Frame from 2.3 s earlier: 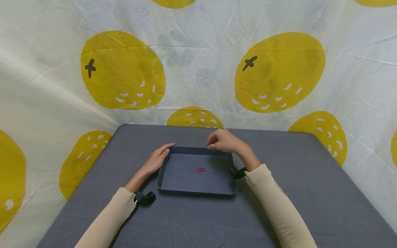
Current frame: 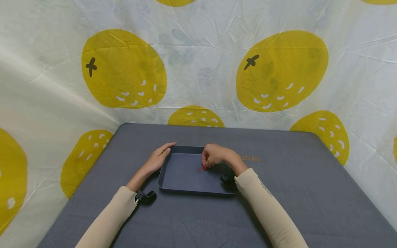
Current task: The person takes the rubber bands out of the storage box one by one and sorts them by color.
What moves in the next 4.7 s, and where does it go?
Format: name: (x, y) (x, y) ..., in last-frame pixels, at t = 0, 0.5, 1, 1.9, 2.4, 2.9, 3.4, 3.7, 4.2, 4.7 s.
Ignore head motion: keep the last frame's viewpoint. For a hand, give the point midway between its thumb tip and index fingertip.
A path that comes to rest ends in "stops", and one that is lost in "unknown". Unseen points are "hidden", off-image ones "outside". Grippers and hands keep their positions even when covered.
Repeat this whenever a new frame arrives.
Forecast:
red rubber band: (205, 168) (204, 167) (204, 165) (218, 155) (234, 156) (242, 160) (243, 164) stops
right hand: (210, 166) (209, 164) (209, 163) (223, 155) (239, 156) (248, 159) (250, 164) stops

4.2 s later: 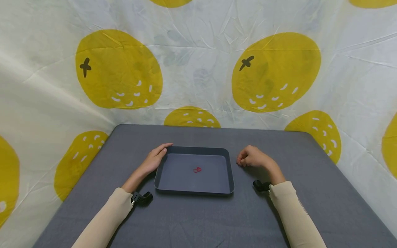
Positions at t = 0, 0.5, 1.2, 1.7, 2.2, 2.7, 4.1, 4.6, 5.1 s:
right hand: (245, 164) (244, 164) (245, 164) (245, 163) (245, 159) (243, 152) (203, 158) (202, 167) (203, 168)

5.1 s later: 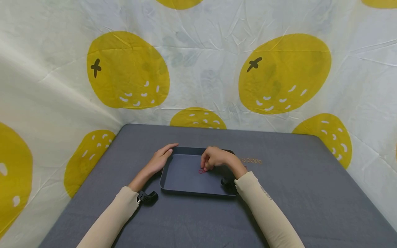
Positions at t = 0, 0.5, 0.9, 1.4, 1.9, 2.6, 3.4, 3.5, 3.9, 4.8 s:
red rubber band: (204, 170) (204, 169) (205, 167) (209, 164) (219, 159) (240, 159) (250, 165) stops
right hand: (208, 169) (210, 167) (210, 166) (213, 162) (223, 157) (245, 158) (257, 166) stops

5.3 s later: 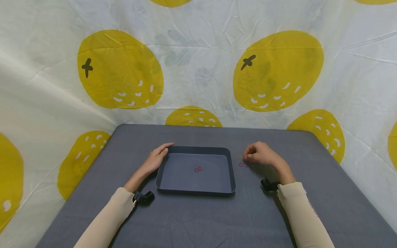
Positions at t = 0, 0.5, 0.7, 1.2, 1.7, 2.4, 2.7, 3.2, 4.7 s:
right hand: (250, 159) (250, 156) (249, 154) (234, 149) (214, 150) (202, 163) (202, 167) (203, 169) (206, 165)

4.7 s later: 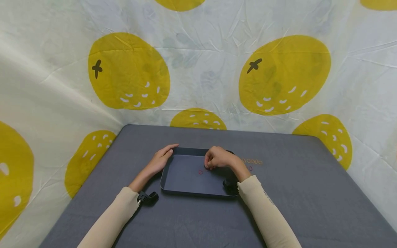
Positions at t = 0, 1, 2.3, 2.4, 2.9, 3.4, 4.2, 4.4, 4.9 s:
red rubber band: (207, 169) (210, 163) (246, 160) (247, 160) (255, 164) (256, 168) stops
right hand: (210, 167) (214, 161) (251, 158) (254, 159) (262, 164) stops

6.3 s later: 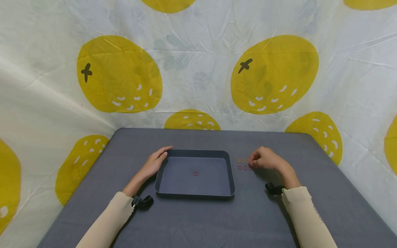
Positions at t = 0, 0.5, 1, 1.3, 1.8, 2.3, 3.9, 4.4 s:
right hand: (256, 165) (253, 164) (241, 160) (228, 157) (206, 161) (199, 171) unknown

